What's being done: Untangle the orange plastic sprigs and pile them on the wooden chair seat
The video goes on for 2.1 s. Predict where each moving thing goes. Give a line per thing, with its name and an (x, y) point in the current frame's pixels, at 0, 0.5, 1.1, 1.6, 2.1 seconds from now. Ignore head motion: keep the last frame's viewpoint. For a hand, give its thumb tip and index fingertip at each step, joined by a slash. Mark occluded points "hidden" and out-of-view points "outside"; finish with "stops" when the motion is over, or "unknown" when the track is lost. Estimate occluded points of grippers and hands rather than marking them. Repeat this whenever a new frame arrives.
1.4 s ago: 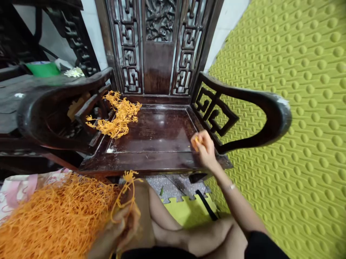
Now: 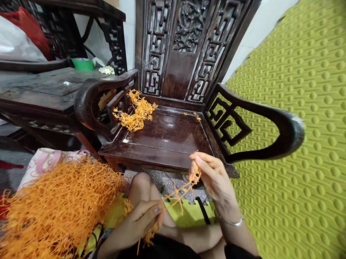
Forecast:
orange plastic sprig with thin stems: (174, 196) (157, 200) hidden hidden hidden
left hand: (160, 203)/(161, 225) (143, 221)/(144, 241) (50, 183)/(52, 182) (75, 154)/(76, 157) (131, 127)/(132, 130)
right hand: (195, 158)/(189, 157) (219, 147)/(227, 177) (190, 109)/(194, 117) (142, 116)/(138, 112) (153, 104)/(155, 107)

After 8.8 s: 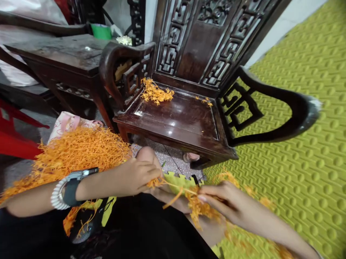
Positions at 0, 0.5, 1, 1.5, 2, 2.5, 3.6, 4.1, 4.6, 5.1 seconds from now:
tangled bunch of orange plastic sprigs: (203, 205) (282, 251) (242, 202) (221, 220) (263, 210) (264, 179) (286, 219) (295, 219) (302, 220) (282, 178)
small orange plastic floret: hidden hidden hidden (198, 171) (181, 125) hidden hidden hidden hidden hidden
small orange plastic floret: hidden hidden hidden hidden hidden hidden hidden (229, 200) (213, 112) hidden
left hand: (156, 183)/(153, 180) (185, 216)/(179, 193) (230, 193)/(213, 181) (222, 212)/(207, 193) (191, 123)/(178, 127) (224, 107)/(222, 99) (234, 209)/(213, 202) (230, 201)/(213, 198) (215, 113)/(208, 115) (251, 104)/(246, 102)

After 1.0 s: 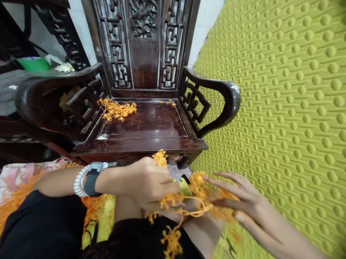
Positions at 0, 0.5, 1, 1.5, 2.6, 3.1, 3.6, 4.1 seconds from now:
tangled bunch of orange plastic sprigs: (197, 201) (183, 232) (223, 196) (221, 163) (235, 200) (247, 194) (256, 189) (233, 156)
small orange plastic floret: hidden (154, 185) (135, 138) hidden hidden hidden hidden hidden
small orange plastic floret: hidden hidden hidden hidden hidden (188, 203) (170, 113) hidden
left hand: (178, 201)/(170, 190) (180, 224)/(168, 205) (143, 134)/(135, 142) (181, 105)/(178, 98) (191, 214)/(174, 213) (187, 206)/(174, 208) (171, 114)/(167, 117) (195, 99)/(193, 97)
right hand: (230, 219)/(209, 205) (190, 228)/(203, 249) (235, 192)/(240, 214) (228, 163)/(224, 170) unknown

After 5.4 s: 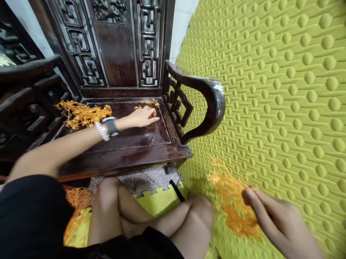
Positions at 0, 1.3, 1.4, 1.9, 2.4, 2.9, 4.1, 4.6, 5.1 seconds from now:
tangled bunch of orange plastic sprigs: (234, 200) (221, 196) (208, 187) (206, 199) (165, 231) outside outside outside outside
left hand: (158, 119)/(154, 117) (161, 107)/(156, 94) (159, 102)/(157, 92) (193, 184)/(197, 158) (182, 194)/(176, 186) outside outside unknown
right hand: (240, 193)/(246, 210) (264, 191)/(260, 194) (267, 179)/(258, 181) (241, 161)/(232, 162) (182, 209)/(179, 199) outside outside unknown

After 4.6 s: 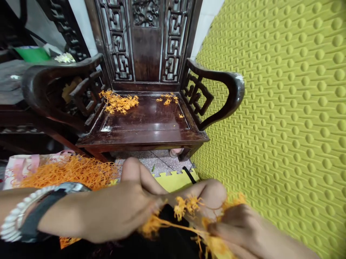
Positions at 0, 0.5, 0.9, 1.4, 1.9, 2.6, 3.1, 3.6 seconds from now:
tangled bunch of orange plastic sprigs: (221, 202) (243, 196) (225, 177) (241, 176) (258, 176) (241, 173) (247, 186) hidden
small orange plastic floret: hidden hidden hidden hidden hidden (207, 158) (192, 191) (169, 107)

